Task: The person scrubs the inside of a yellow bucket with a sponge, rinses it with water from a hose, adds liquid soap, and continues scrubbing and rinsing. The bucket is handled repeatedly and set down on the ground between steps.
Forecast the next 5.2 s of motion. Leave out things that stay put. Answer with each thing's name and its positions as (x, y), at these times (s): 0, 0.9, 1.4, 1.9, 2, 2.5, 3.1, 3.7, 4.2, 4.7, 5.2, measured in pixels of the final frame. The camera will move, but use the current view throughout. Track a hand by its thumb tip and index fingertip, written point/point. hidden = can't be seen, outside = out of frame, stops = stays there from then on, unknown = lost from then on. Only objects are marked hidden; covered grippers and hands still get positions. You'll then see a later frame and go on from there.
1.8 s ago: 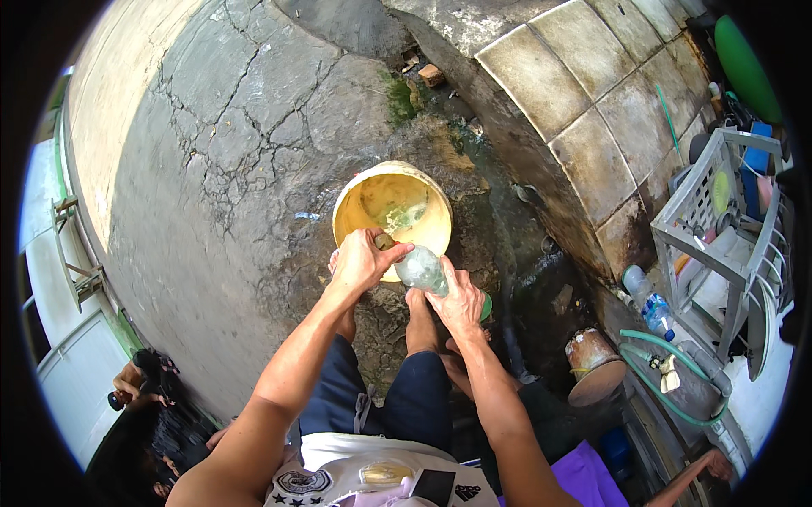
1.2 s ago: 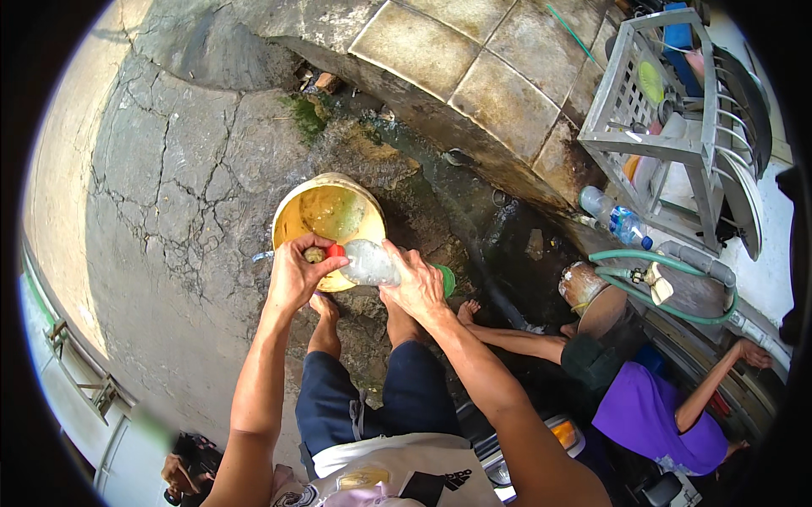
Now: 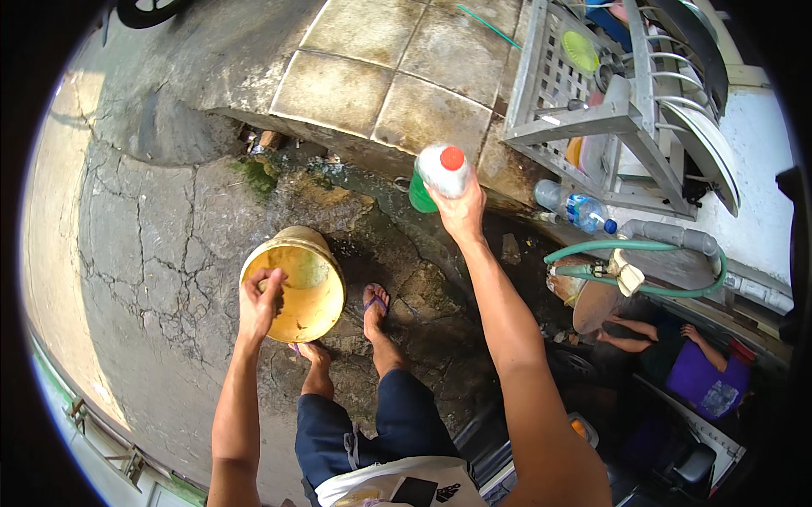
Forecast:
yellow plastic bucket: (293, 284) (293, 284) (298, 285) (316, 280) (321, 290) (329, 305) (331, 304) (311, 293) (309, 283) (322, 292) (322, 291)
green liquid soap bottle with red cap: (438, 177) (468, 125) stops
small yellowish-green sponge: (265, 285) (273, 297) (302, 295) (327, 293) hidden hidden hidden hidden hidden hidden hidden
left hand: (279, 279)/(283, 280) (264, 287)/(271, 291) (278, 333)/(266, 316) (272, 303)/(259, 281) (281, 314)/(269, 291) (295, 328)/(295, 306) (291, 322)/(290, 300) (258, 302)/(256, 277) (267, 279)/(263, 260) (283, 271)/(284, 253) (282, 271)/(283, 254)
right hand: (425, 186)/(450, 159) (356, 223)/(361, 221) (325, 307)/(322, 317) (334, 294)/(327, 282) (331, 266)/(325, 256) (320, 262)/(321, 250) (319, 251)/(322, 240) (326, 253)/(327, 249) (338, 245)/(341, 233) (316, 267)/(306, 259) (317, 242)/(321, 235)

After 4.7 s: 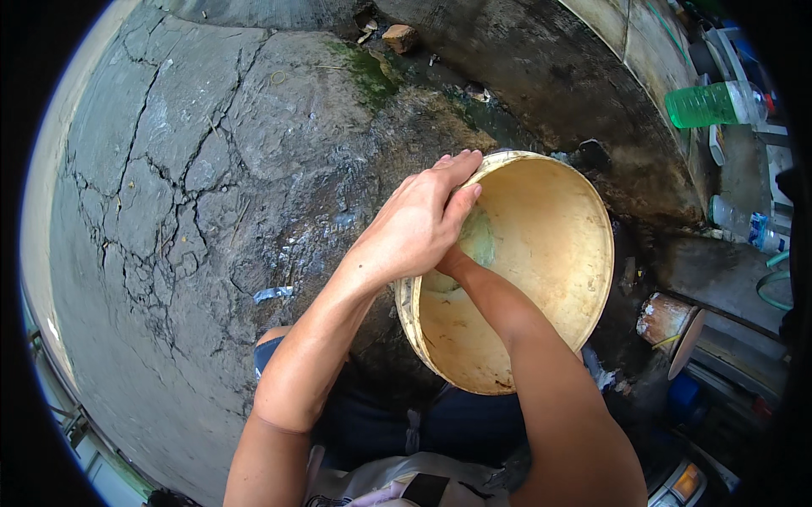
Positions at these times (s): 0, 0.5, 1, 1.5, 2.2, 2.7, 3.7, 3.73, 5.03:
yellow plastic bucket: (502, 269) (504, 268) (503, 268) (504, 269) (517, 275) (516, 275) (513, 276) (513, 277) (526, 281)
left hand: (475, 187)/(473, 154) (478, 184)/(473, 155) (472, 194)/(467, 159) (471, 194)/(470, 159) (492, 205)/(496, 168) (488, 203)/(491, 167) (494, 203)/(492, 170) (495, 203)/(493, 171) (499, 222)/(509, 186)
right hand: (420, 239)/(409, 221) (429, 200)/(436, 192) (408, 219)/(404, 207) (404, 248)/(397, 236) (450, 221)/(458, 213) (433, 232)/(425, 217) (462, 278)/(462, 273) (454, 284)/(453, 280) (458, 230)/(464, 221)

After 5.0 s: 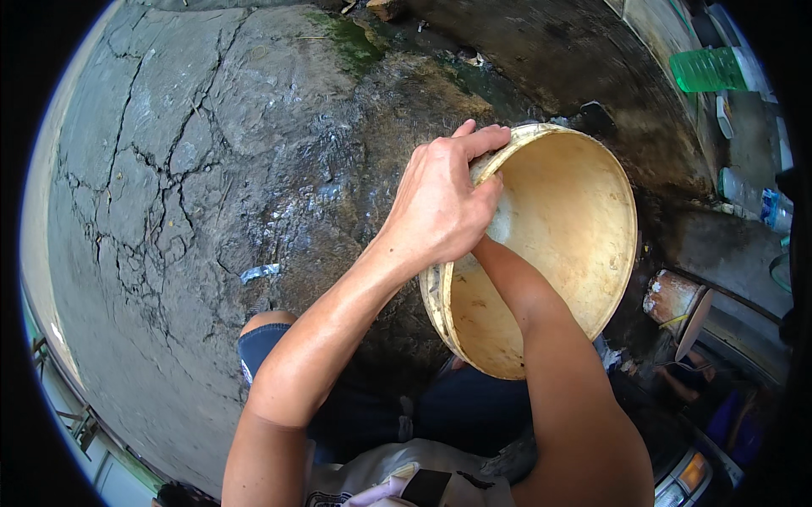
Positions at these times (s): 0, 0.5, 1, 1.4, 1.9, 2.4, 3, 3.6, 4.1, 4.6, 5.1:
yellow plastic bucket: (525, 248) (526, 248) (525, 245) (520, 246) (525, 247) (538, 251) (513, 233) (501, 256) (492, 274) (487, 270) (473, 267)
left hand: (490, 177)/(500, 137) (491, 175)/(500, 136) (491, 182)/(499, 138) (489, 177)/(499, 135) (489, 180)/(499, 139) (481, 154)/(482, 120) (408, 157)/(437, 96) (448, 289)/(511, 241) (421, 260)/(487, 210) (413, 256)/(477, 205) (424, 265)/(493, 216)
right hand: (454, 200)/(460, 190) (440, 213)/(443, 202) (436, 204)/(437, 195) (436, 212)/(431, 202) (433, 242)/(434, 239) (409, 234)/(409, 227) (370, 185)/(369, 181) (460, 186)/(461, 179) (480, 194)/(481, 185) (381, 210)/(375, 199) (419, 185)/(415, 174)

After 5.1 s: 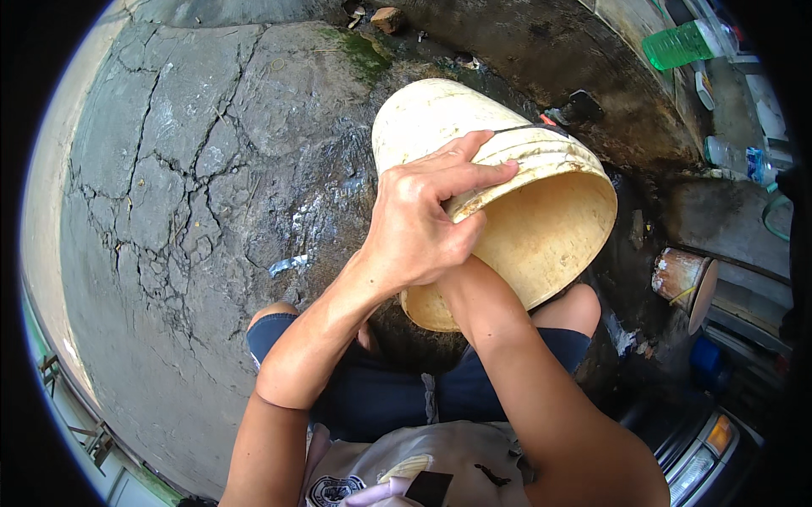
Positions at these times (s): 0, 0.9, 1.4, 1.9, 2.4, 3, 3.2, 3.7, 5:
yellow plastic bucket: (492, 203) (487, 204) (484, 195) (488, 192) (488, 187) (508, 173) (481, 177) (493, 198) (492, 176)
small yellowish-green sponge: hidden (501, 203) (486, 223) (466, 249) (440, 283) (408, 234) (383, 251) hidden hidden
left hand: (455, 206)/(503, 163) (453, 185)/(495, 144) (453, 191)/(497, 146) (476, 180)/(520, 137) (449, 151)/(480, 108) (435, 128)/(441, 77) (433, 138)/(449, 88) (493, 212)/(508, 177) (492, 180)/(505, 144)
right hand: (432, 176)/(428, 167) (512, 217)/(502, 209) (408, 229)/(395, 214) (425, 253)/(415, 243) (441, 326)/(441, 278) (391, 211)/(401, 187) (358, 240)/(376, 207) (468, 169)/(465, 158) (487, 201)/(480, 180)

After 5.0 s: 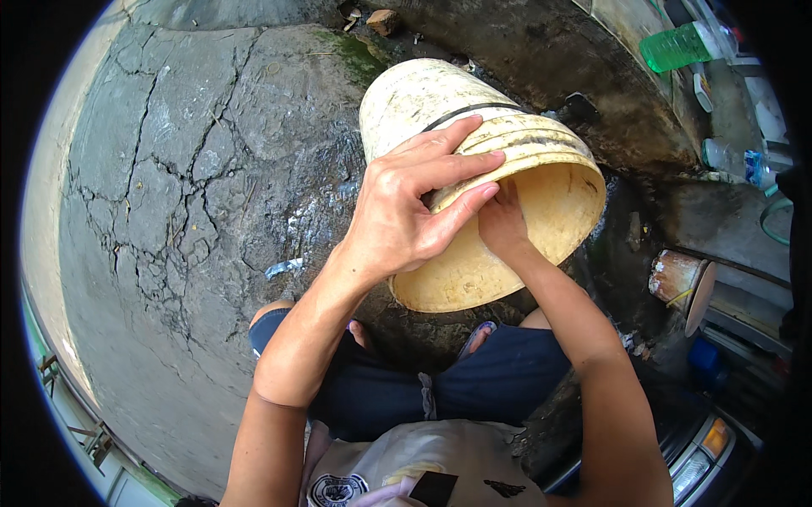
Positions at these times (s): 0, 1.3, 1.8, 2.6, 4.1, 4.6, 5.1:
yellow plastic bucket: (480, 185) (483, 186) (474, 137) (477, 195) (456, 181) (450, 178) (458, 176)
small yellowish-green sponge: hidden (409, 275) hidden hidden hidden (519, 202) hidden
left hand: (480, 189)/(493, 153) (497, 159)/(501, 124) (417, 108)/(379, 55) (501, 210)/(523, 176) (507, 203)/(530, 164) (500, 151)/(517, 114) (489, 142)/(503, 102)
right hand: (481, 205)/(474, 183) (401, 295)/(414, 247) (356, 191)/(365, 165) (451, 169)/(449, 150) (415, 181)/(411, 164) (533, 216)/(531, 183) (457, 220)/(455, 199)

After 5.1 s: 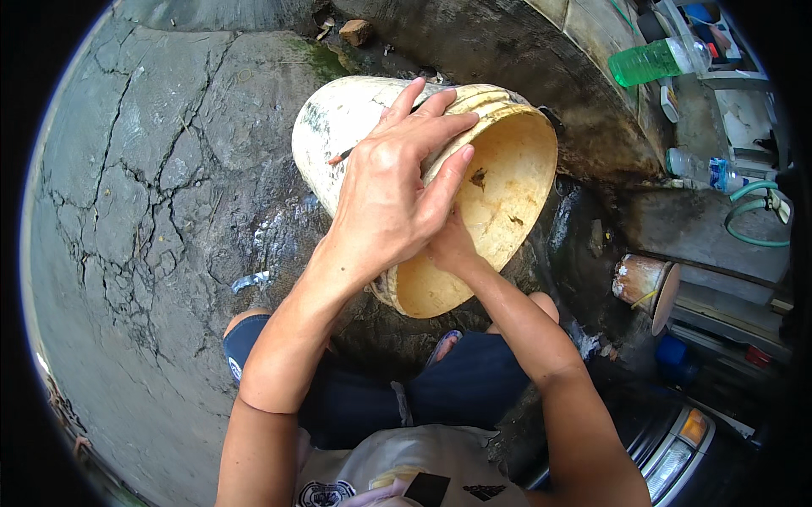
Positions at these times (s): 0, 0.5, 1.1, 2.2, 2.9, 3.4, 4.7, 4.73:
yellow plastic bucket: (429, 193) (434, 191) (406, 215) (415, 240) (414, 246) (419, 261) (422, 274) (422, 274)
left hand: (460, 159)/(475, 121) (433, 172)/(447, 134) (293, 181)/(306, 131) (361, 174)/(368, 148) (368, 173)/(380, 150) (386, 182)/(394, 161) (388, 195)/(399, 171) (388, 196)/(400, 171)
right hand: (422, 232)/(419, 211) (411, 175)/(409, 165) (380, 273)/(378, 273) (338, 235)/(332, 223) (396, 289)/(392, 285) (398, 259)/(389, 250) (402, 275)/(400, 266) (397, 277)/(395, 267)

